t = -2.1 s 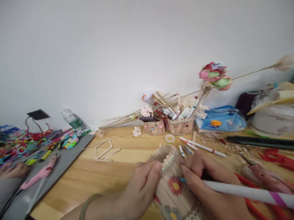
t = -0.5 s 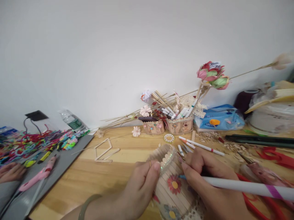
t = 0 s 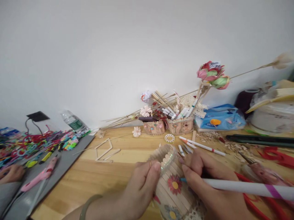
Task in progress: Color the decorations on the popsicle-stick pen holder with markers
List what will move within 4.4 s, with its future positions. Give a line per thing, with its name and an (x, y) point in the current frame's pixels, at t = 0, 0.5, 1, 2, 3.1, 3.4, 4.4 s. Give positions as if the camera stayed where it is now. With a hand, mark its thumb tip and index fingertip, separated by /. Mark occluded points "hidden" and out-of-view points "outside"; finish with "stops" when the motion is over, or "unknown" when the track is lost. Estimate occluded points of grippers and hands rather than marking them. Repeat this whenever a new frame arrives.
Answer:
left hand: (161, 159)/(155, 184) (162, 159)/(155, 184) (160, 158)/(160, 182) outside/(202, 197) outside/(197, 201) outside/(195, 202) outside/(196, 202)
right hand: (185, 166)/(203, 184) (181, 168)/(201, 186) (183, 159)/(203, 181) (182, 165)/(201, 185) (183, 163)/(197, 181) (185, 165)/(198, 184) (188, 168)/(200, 186)

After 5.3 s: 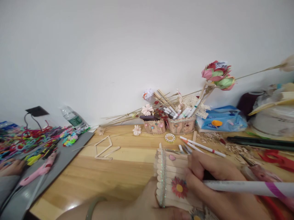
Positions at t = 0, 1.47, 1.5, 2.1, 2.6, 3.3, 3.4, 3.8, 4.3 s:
left hand: (192, 219)/(198, 200) (192, 219)/(199, 207) (191, 218)/(199, 207) (191, 218)/(196, 202) (192, 218)/(200, 207) (190, 218)/(198, 204) (191, 218)/(197, 202) (192, 218)/(199, 206) outside/(200, 203)

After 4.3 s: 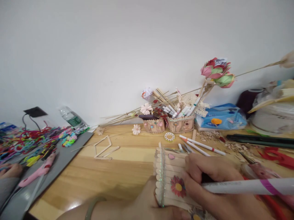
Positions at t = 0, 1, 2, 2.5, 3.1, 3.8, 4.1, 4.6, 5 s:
white marker with blue tip and purple band: (239, 187) (238, 190) (240, 189) (238, 192) (240, 188) (239, 193) (237, 193) (237, 194) (236, 195)
left hand: outside/(200, 203) (192, 219)/(201, 204) (193, 219)/(203, 207) (192, 217)/(201, 208) (191, 216)/(199, 196) (190, 218)/(192, 199) (190, 218)/(190, 199) (190, 215)/(192, 200) (188, 214)/(190, 198)
right hand: (190, 170)/(204, 192) (184, 173)/(202, 192) (188, 174)/(208, 194) (184, 172)/(204, 194) (188, 170)/(209, 191) (185, 171)/(210, 193) (183, 170)/(206, 191) (183, 171)/(205, 193) (181, 169)/(204, 192)

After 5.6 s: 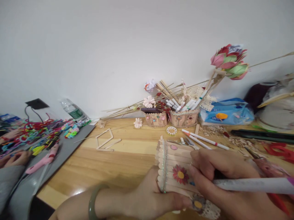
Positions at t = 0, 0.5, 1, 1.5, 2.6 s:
popsicle-stick pen holder with flower decorations: (181, 174) (176, 169) (170, 167) stops
white marker with blue tip and purple band: (249, 185) (237, 186) (216, 188) (212, 185) (211, 185)
left hand: (191, 203)/(196, 185) (188, 191)/(193, 169) (187, 186)/(196, 169) (186, 188)/(195, 178) (187, 191)/(193, 184)
right hand: (189, 163)/(214, 186) (188, 158)/(212, 180) (179, 167)/(200, 190) (180, 166)/(197, 187) (181, 164)/(197, 185)

